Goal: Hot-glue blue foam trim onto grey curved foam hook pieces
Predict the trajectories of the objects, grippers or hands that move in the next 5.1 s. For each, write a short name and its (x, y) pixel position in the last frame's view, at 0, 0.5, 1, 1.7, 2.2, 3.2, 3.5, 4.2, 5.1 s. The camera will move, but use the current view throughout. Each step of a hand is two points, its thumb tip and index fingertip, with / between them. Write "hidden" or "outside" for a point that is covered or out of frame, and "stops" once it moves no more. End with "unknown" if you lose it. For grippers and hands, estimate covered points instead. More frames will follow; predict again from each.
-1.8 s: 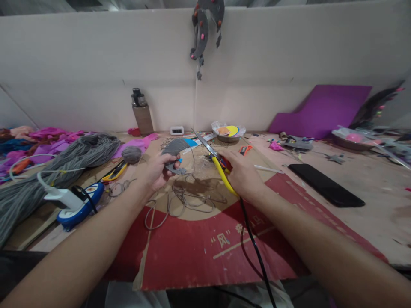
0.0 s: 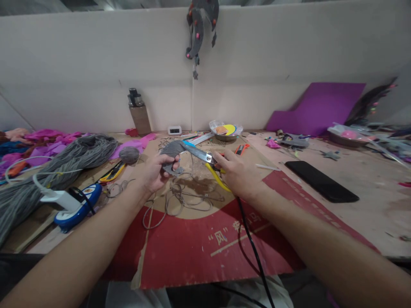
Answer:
right hand: (221, 165)/(213, 156) (217, 166)/(212, 155) (219, 168)/(212, 157) (218, 169)/(212, 161) (219, 165)/(213, 155) (214, 169)/(210, 160) (213, 166)/(211, 159) (211, 168)/(210, 155) (211, 169)/(212, 155)

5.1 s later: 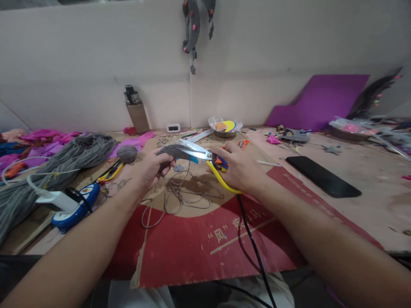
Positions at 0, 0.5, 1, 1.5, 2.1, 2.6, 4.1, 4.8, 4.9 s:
corded scissors with yellow handle: (209, 156) (210, 155) (209, 155) (209, 155) (210, 155) (209, 155) (209, 156) (203, 166) (203, 166)
left hand: (173, 158)/(173, 161) (174, 160)/(173, 163) (175, 160)/(173, 162) (175, 159)/(173, 162) (176, 159)/(173, 162) (175, 160)/(173, 163) (170, 152)/(175, 148) (170, 149)/(170, 147) (169, 149)/(170, 147)
right hand: (209, 166)/(211, 152) (210, 164)/(211, 152) (211, 164)/(211, 152) (211, 164)/(211, 151) (212, 164)/(212, 150) (211, 164)/(212, 151) (210, 166)/(209, 154) (206, 175)/(204, 160) (206, 175)/(203, 160)

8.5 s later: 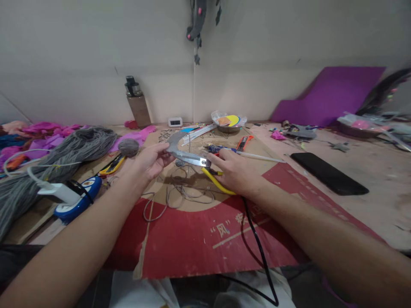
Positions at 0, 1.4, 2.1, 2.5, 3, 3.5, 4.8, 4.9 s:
corded scissors with yellow handle: (204, 162) (205, 163) (205, 160) (206, 160) (206, 161) (205, 162) (210, 154) (210, 154)

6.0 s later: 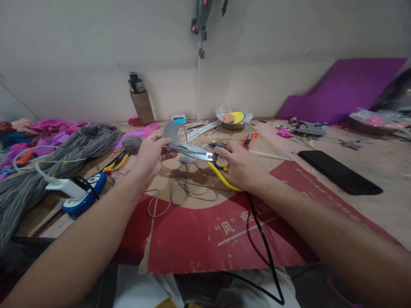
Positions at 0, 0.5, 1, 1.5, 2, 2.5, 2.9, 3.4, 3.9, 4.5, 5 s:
corded scissors with yellow handle: (211, 157) (210, 159) (209, 160) (209, 160) (209, 161) (213, 156) (213, 153) (211, 156) (212, 157) (215, 150) (218, 146)
left hand: (173, 140)/(168, 140) (173, 142)/(169, 140) (173, 142)/(170, 140) (173, 142)/(170, 140) (173, 141)/(170, 140) (171, 141)/(168, 139) (172, 138)/(166, 135) (174, 136)/(167, 134) (174, 137)/(167, 134) (173, 142)/(172, 132) (177, 139)/(173, 142)
right hand: (211, 166)/(212, 153) (211, 169)/(210, 155) (211, 170)/(210, 157) (213, 170)/(210, 159) (215, 170)/(210, 157) (217, 163)/(213, 155) (218, 161)/(213, 153) (214, 166)/(212, 153) (214, 165)/(212, 153) (215, 161)/(214, 154) (214, 157)/(216, 153)

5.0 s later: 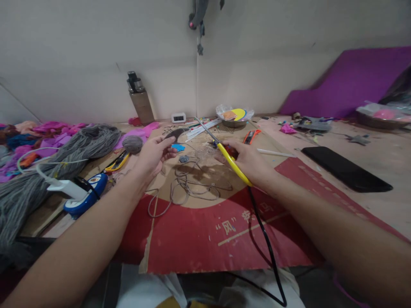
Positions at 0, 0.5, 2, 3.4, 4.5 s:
grey yarn-wrapped crescent with blue tips: (172, 137) (171, 147) (175, 152) (178, 150) (179, 148)
corded scissors with yellow handle: (218, 144) (215, 147) (216, 150) (211, 155) (215, 152)
left hand: (176, 138)/(172, 141) (177, 138)/(174, 142) (182, 141)/(183, 129) (175, 152)/(182, 132) (177, 150)/(177, 130)
right hand: (214, 155)/(216, 151) (215, 157)/(217, 143) (221, 159)/(218, 151) (215, 165)/(214, 151) (220, 157)/(217, 152)

